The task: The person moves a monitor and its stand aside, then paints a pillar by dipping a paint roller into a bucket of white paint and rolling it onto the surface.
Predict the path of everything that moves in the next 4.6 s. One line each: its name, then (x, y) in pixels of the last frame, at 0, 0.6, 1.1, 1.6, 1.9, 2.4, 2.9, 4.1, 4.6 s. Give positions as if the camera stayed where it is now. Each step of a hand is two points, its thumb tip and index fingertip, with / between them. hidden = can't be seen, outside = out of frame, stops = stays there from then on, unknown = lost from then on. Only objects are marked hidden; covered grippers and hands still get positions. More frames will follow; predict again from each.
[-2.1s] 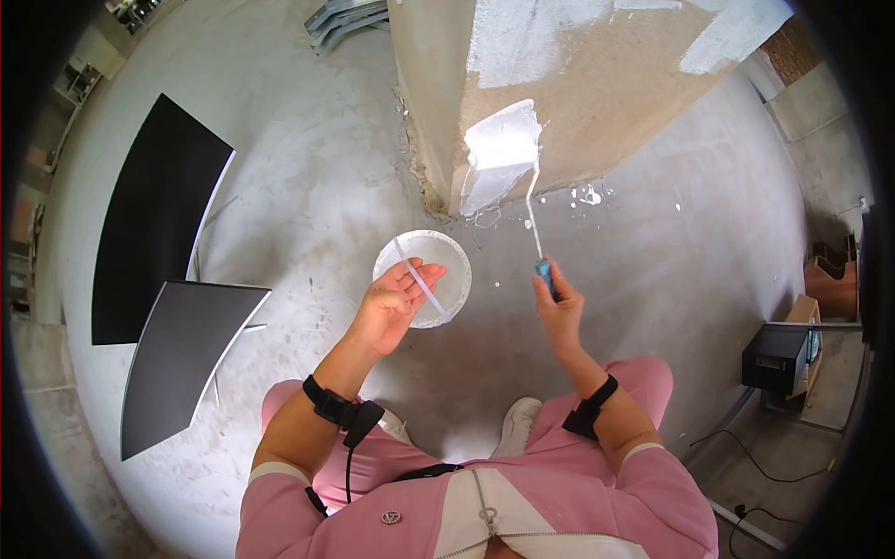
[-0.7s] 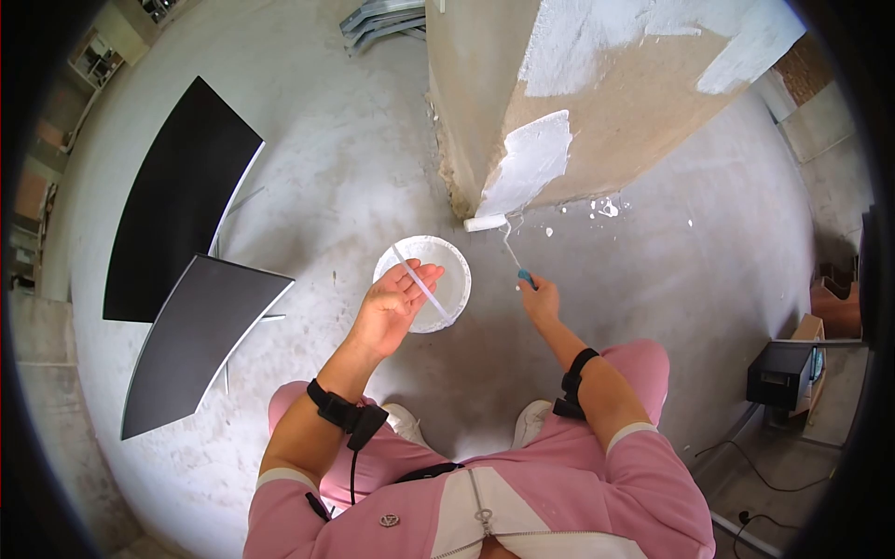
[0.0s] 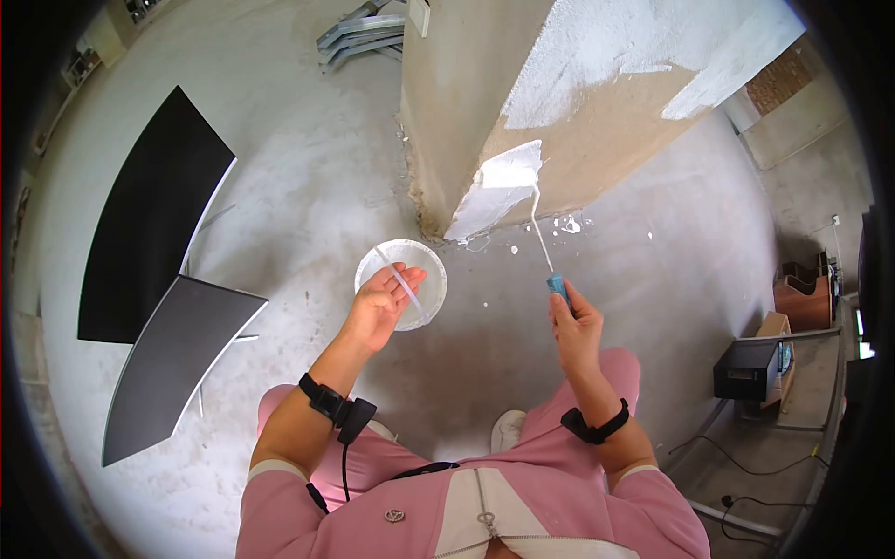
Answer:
small paint roller with blue handle: (534, 218) (516, 224) (525, 218) (570, 182) (529, 212) (596, 158) (531, 226) (543, 226) (506, 249)
white paint bucket with handle: (401, 285) (398, 290) (403, 289) (403, 292) (401, 290) (403, 292) (409, 290) (444, 284) (453, 284)
left hand: (393, 309)/(406, 267) (392, 307)/(406, 269) (394, 307)/(407, 268) (396, 306)/(408, 269) (395, 307)/(407, 269) (396, 304)/(408, 269) (401, 304)/(413, 270) (421, 308)/(427, 269) (422, 298)/(426, 266)
right hand: (553, 296)/(556, 279) (521, 303)/(530, 282) (540, 302)/(548, 283) (573, 286)/(584, 258) (538, 298)/(548, 274) (595, 266)/(607, 235) (549, 293)/(554, 278) (550, 282)/(556, 266) (518, 286)/(523, 277)

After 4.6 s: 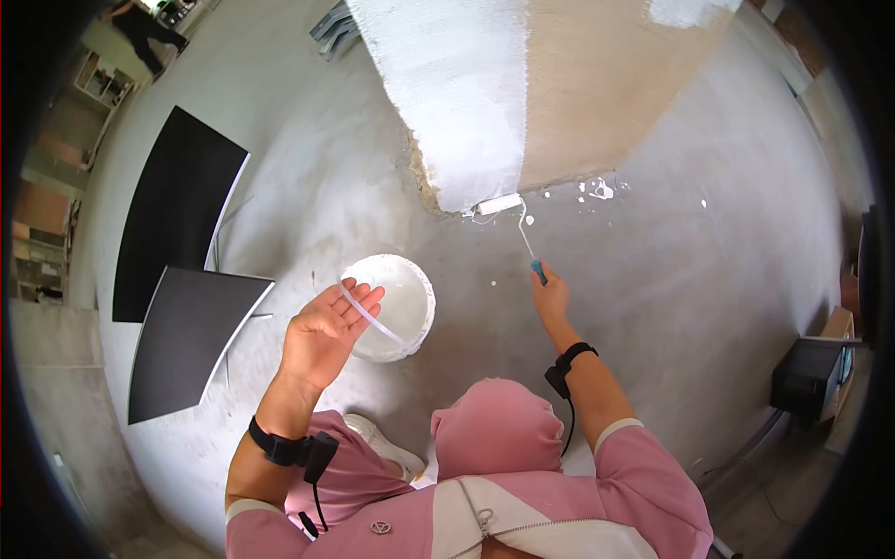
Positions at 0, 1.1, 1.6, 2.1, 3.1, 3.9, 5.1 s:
small paint roller with blue handle: (522, 228) (515, 228) (523, 219) (585, 141) (490, 236) (595, 117) (540, 213)
white paint bucket with handle: (385, 307) (364, 307) (367, 298) (366, 301) (362, 300) (359, 304) (369, 301)
right hand: (534, 274)/(543, 262) (528, 279)/(539, 264) (544, 276)/(554, 262) (589, 271)/(604, 233) (506, 280)/(514, 264) (628, 284)/(639, 238) (555, 275)/(562, 258)

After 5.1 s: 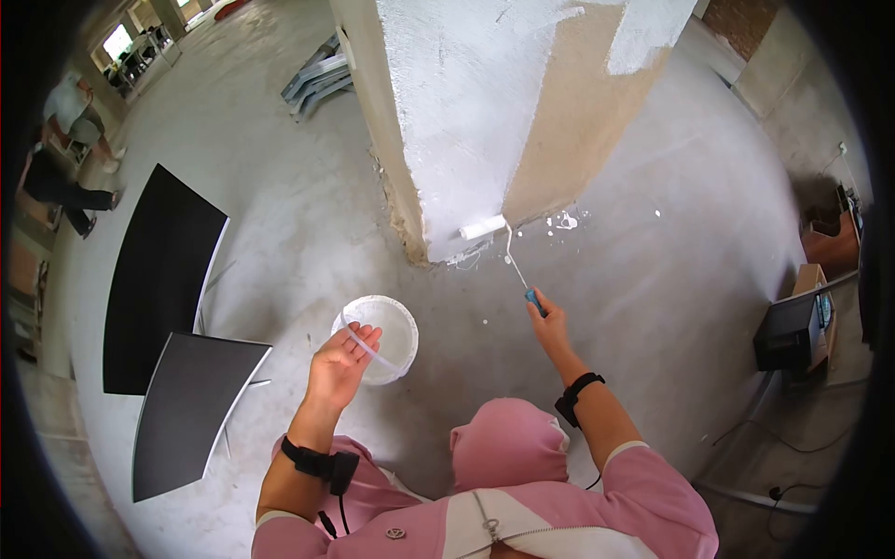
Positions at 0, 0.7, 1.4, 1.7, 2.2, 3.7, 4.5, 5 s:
small paint roller with blue handle: (509, 253) (538, 219) (605, 44) (563, 151) (516, 257) (526, 201) (499, 257) (592, 239)
white paint bucket with handle: (376, 340) (386, 341) (393, 342) (391, 337) (395, 336) (386, 334) (390, 335) (393, 330)
right hand: (530, 304)/(534, 289) (573, 279)/(573, 265) (617, 162)/(624, 138) (575, 238)/(582, 218) (533, 296)/(539, 284) (534, 273)/(544, 252) (523, 299)/(528, 287) (602, 283)/(607, 273)

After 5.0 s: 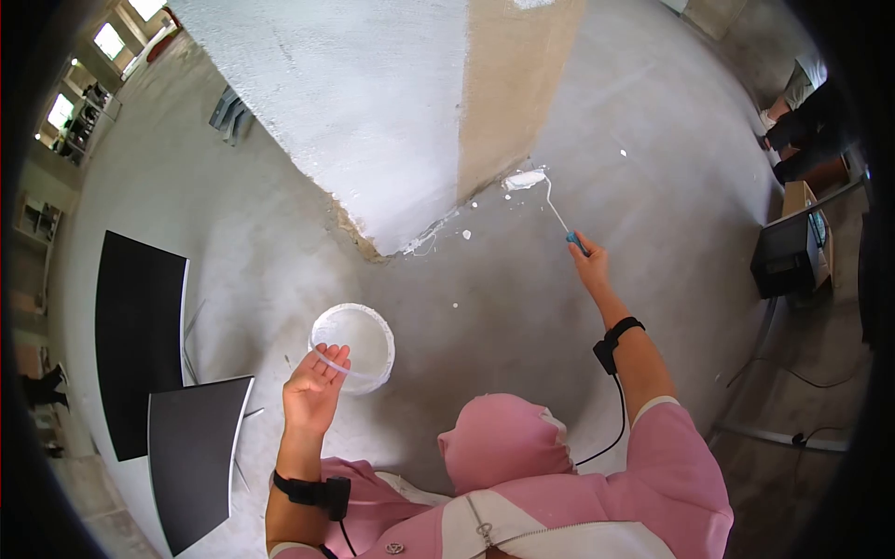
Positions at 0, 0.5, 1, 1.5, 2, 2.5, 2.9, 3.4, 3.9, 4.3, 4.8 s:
small paint roller with blue handle: (550, 201) (550, 200) (536, 193) (530, 207) (403, 341) (398, 335) (427, 325) (458, 303) (451, 308) (441, 331) (447, 331)
white paint bucket with handle: (352, 348) (364, 342) (373, 327) (379, 334) (355, 345) (356, 346) (376, 341) (398, 316) (403, 326) (393, 369) (390, 382)
left hand: (318, 385)/(325, 347) (324, 381)/(328, 345) (332, 373)/(337, 338) (341, 365)/(349, 329) (345, 374)/(354, 329) (344, 376)/(356, 323) (351, 368)/(362, 312) (359, 335)/(375, 273) (356, 355)/(370, 289) (346, 388)/(361, 322) (347, 403)/(360, 335)
right hand: (569, 245)/(573, 233) (572, 237)/(575, 227) (552, 230)/(554, 223) (570, 256)/(561, 253) (447, 355)/(443, 342) (438, 350)/(437, 341) (470, 341)/(463, 344) (513, 342)/(500, 335) (512, 360)/(506, 335) (523, 371)/(501, 357) (501, 380)/(500, 354)

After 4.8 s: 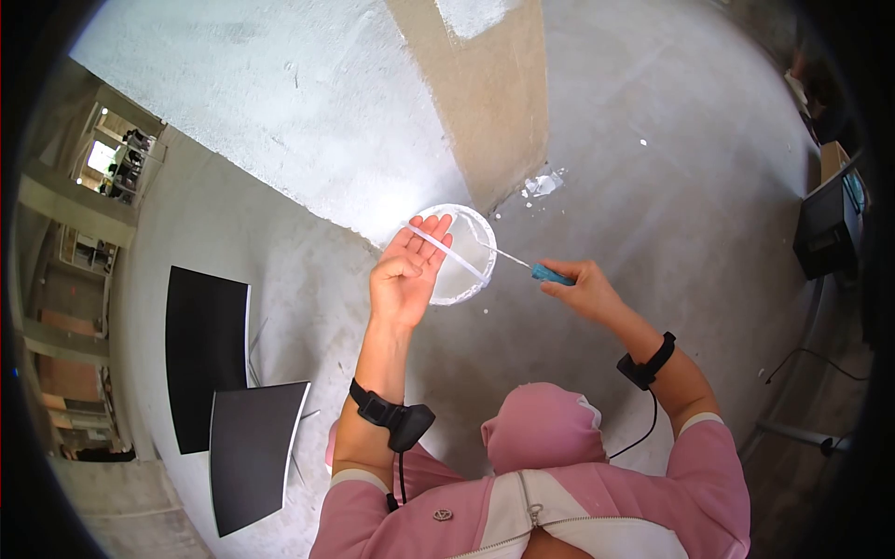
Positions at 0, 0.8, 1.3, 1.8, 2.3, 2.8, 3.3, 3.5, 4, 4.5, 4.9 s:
small paint roller with blue handle: (492, 249) (495, 256) (470, 87) (492, 4) (520, 61) (532, 148) (530, 191) (528, 186) (523, 116) (523, 31) (523, 100)
white paint bucket with handle: (447, 254) (442, 256) (438, 255) (442, 248) (441, 246) (438, 257) (436, 256) (435, 255) (427, 253) stops
left hand: (414, 270)/(424, 221) (408, 273)/(416, 222) (402, 278)/(411, 228) (403, 276)/(412, 229) (405, 282)/(409, 240) (401, 289)/(408, 251) unknown
right hand: (544, 285)/(540, 265) (553, 276)/(530, 285) (548, 158)/(522, 155) (536, 71)/(532, 57) (559, 116)/(557, 101) (565, 187)/(565, 175) (556, 213)/(556, 205) (556, 208)/(557, 200) (567, 153)/(567, 141) (563, 80)/(560, 71) (551, 151)/(550, 139)

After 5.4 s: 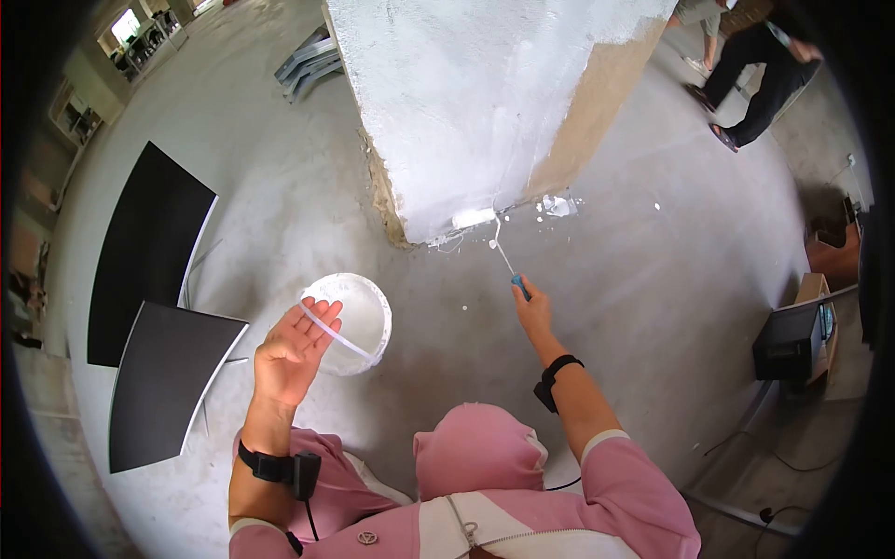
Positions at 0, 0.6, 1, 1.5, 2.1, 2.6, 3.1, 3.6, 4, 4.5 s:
small paint roller with blue handle: (498, 243) (539, 202) (580, 148) (648, 42) (551, 190) outside (483, 198) outside outside (742, 11)
white paint bucket with handle: (343, 323) (338, 325) (337, 329) (337, 325) (327, 325) (307, 313) (295, 321) (298, 318) (291, 330) (312, 326)
left hand: (297, 356)/(314, 301) (293, 359)/(310, 303) (291, 359)/(312, 304) (295, 355)/(311, 301) (296, 348)/(310, 302) (298, 341)/(309, 305) (293, 338)/(307, 302) (292, 338)/(302, 301) (287, 339)/(297, 302) (299, 333)/(305, 299)
right hand: (517, 285)/(523, 274) (566, 261)/(570, 251) (613, 231)/(616, 214) (648, 156)/(651, 133) (574, 264)/(583, 246) (643, 146)/(649, 116) (495, 299)/(505, 272) (663, 151)/(669, 125) (672, 135)/(673, 114) (755, 133)/(745, 119)

